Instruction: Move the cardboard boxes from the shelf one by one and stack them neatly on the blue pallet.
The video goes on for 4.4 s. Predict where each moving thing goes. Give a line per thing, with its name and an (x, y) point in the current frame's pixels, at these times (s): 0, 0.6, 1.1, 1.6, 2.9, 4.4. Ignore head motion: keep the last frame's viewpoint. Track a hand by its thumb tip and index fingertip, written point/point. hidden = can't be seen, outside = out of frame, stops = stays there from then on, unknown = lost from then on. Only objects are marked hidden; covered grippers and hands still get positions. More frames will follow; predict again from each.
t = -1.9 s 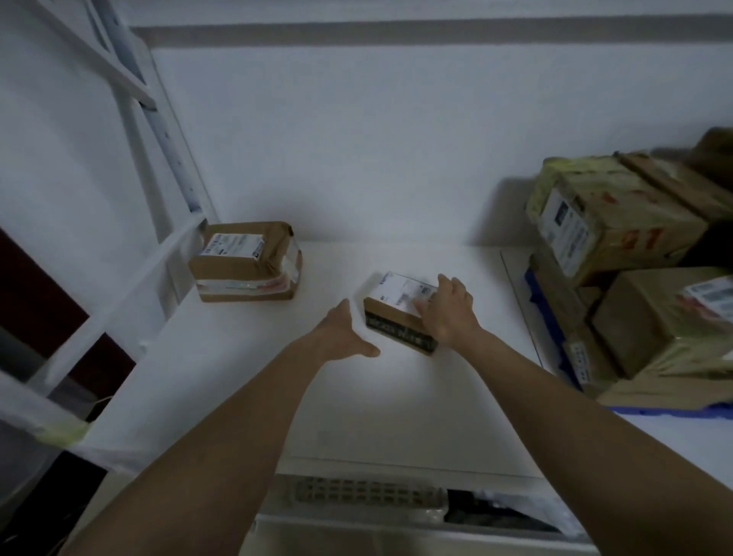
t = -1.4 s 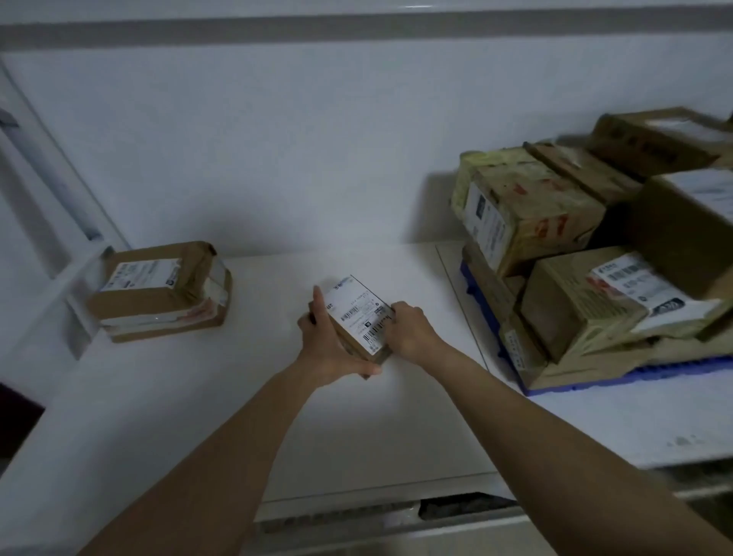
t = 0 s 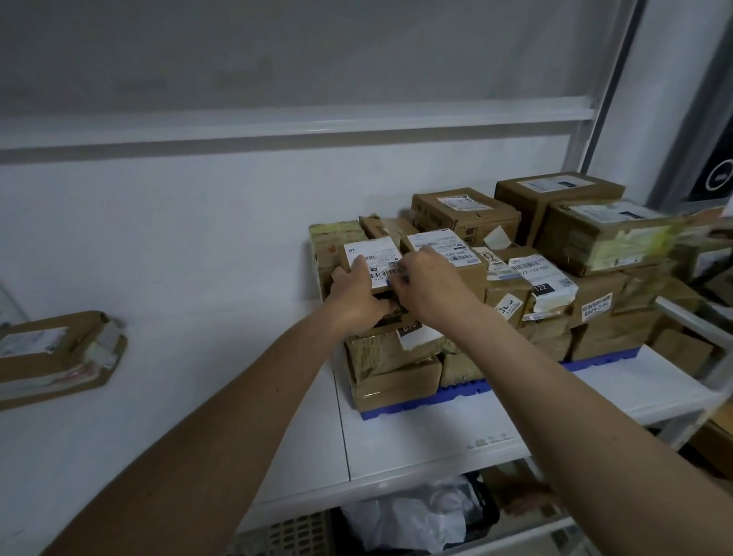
small cardboard box with black printed tape and white label: (373, 268) (371, 280) (390, 280) stops
worn cardboard box with white and red tape: (55, 358) (55, 358) (55, 358) (55, 358) (68, 272) (373, 202)
left hand: (402, 303)/(371, 270) (383, 298)/(373, 278) (174, 344)/(152, 312) outside (43, 320)/(25, 283) (353, 197)/(339, 202)
right hand: (393, 272)/(401, 280) (385, 271)/(388, 247) (184, 336)/(188, 296) (44, 434)/(66, 382) (39, 284)/(78, 270) (410, 175)/(410, 196)

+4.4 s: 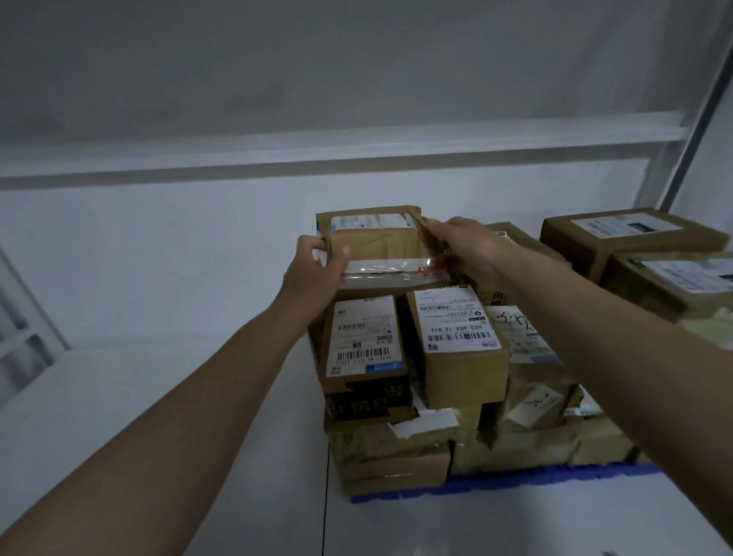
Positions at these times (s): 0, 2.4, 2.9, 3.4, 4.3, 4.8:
worn cardboard box with white and red tape: (378, 244) (404, 244) stops
left hand: (347, 244)/(333, 246) (334, 293)/(376, 309) (329, 314)/(364, 326) (336, 323)/(374, 349) (467, 454)/(482, 403) (435, 430)/(473, 402)

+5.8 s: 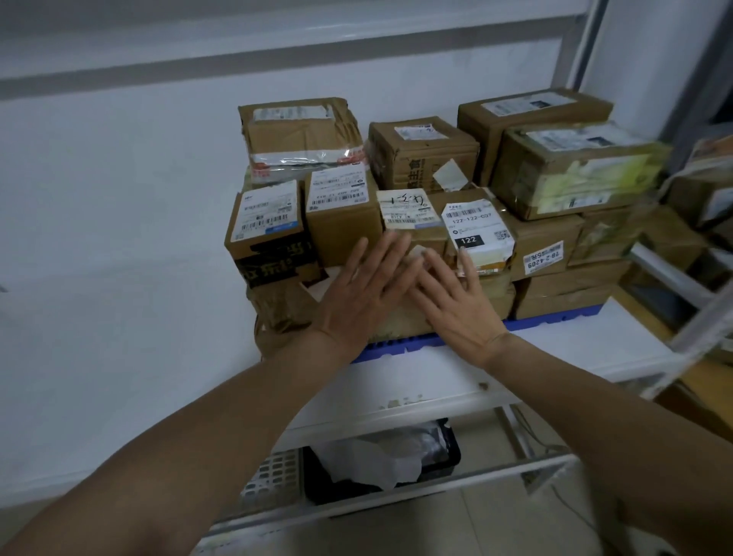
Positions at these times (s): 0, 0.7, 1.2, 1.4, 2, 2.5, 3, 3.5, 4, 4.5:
left hand: (393, 278)/(414, 249) (426, 287)/(448, 229) (464, 280)/(475, 224) (503, 272)/(528, 202) (547, 227)/(589, 140) (652, 136)/(612, 96) (616, 110)/(551, 99) (611, 117)/(549, 106) (601, 108)/(556, 93) (581, 102)/(547, 91)
right hand: (440, 299)/(403, 268) (483, 285)/(463, 244) (502, 300)/(495, 255) (543, 266)/(593, 246) (536, 243)/(572, 239) (657, 211)/(636, 226) (598, 176)/(580, 190) (605, 165)/(575, 188) (582, 141)/(561, 160) (606, 103)/(571, 124)

